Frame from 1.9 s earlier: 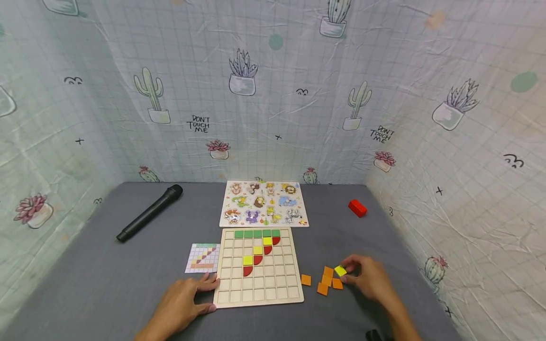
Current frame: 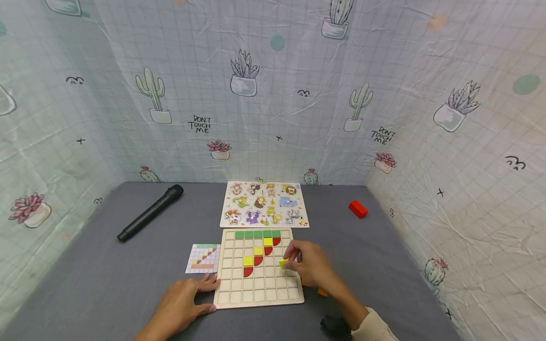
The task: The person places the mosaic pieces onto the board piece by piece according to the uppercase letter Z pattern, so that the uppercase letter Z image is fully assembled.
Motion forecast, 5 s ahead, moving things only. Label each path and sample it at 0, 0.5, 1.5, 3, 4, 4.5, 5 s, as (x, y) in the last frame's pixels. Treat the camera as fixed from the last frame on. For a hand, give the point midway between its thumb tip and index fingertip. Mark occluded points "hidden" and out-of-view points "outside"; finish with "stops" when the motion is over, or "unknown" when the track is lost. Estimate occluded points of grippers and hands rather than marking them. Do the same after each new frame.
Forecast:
yellow square tile: (283, 263) (249, 270) (236, 272) stops
orange square tile: (329, 273) (329, 273) (329, 273) (329, 273) (328, 271) (307, 266) (275, 272)
right hand: (283, 264) (251, 270) (236, 272) (325, 269) (324, 272) (306, 267) (274, 272)

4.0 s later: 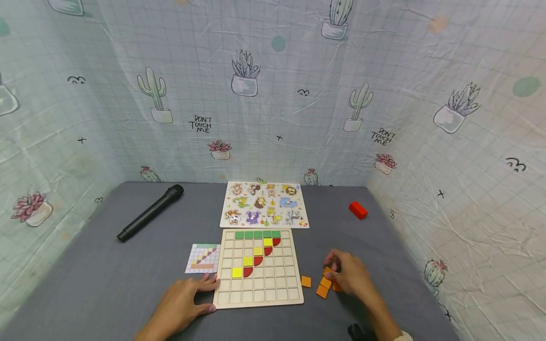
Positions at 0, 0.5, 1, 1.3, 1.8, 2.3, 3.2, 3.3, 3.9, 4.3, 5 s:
orange square tile: (328, 271) (306, 266) (275, 271) (257, 279) (246, 280) (240, 280) (235, 284) stops
right hand: (324, 272) (305, 267) (274, 272) (257, 279) (245, 280) (240, 280) (237, 286) (240, 286) (274, 278) (293, 278) (303, 282)

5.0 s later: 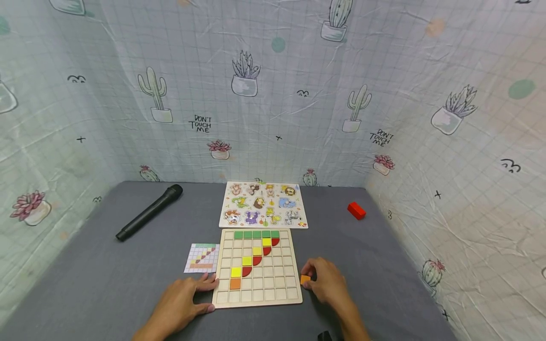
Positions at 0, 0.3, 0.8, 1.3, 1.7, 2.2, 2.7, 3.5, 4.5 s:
orange square tile: (305, 279) (304, 278) (284, 274) (257, 279) (251, 279) (245, 284) stops
right hand: (301, 281) (299, 278) (283, 274) (257, 277) (251, 278) (246, 283) (255, 274) (297, 271) (319, 290)

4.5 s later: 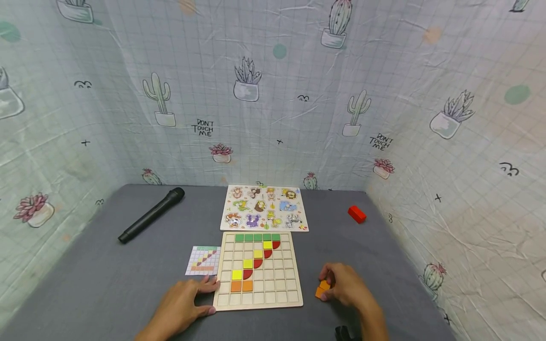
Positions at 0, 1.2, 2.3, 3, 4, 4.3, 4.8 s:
orange square tile: (325, 285) (324, 274) (275, 280) (264, 282) (258, 285) stops
right hand: (320, 293) (320, 275) (273, 279) (263, 280) (271, 281) (297, 283) (318, 294)

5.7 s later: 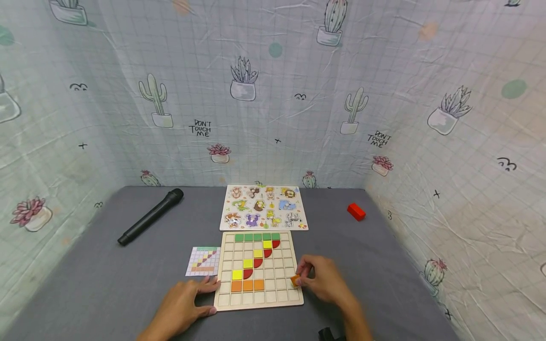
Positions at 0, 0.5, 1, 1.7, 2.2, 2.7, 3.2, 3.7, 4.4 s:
orange square tile: (295, 279) (280, 286) (280, 283) (281, 283) (280, 283) (271, 283) stops
orange square tile: (338, 287) (338, 287) (338, 287) (338, 287) (338, 287) (338, 287) (338, 287) (334, 286) (328, 284)
right hand: (295, 280) (281, 285) (279, 282) (279, 286) (279, 286) (268, 284) (269, 284) (320, 279) (324, 286)

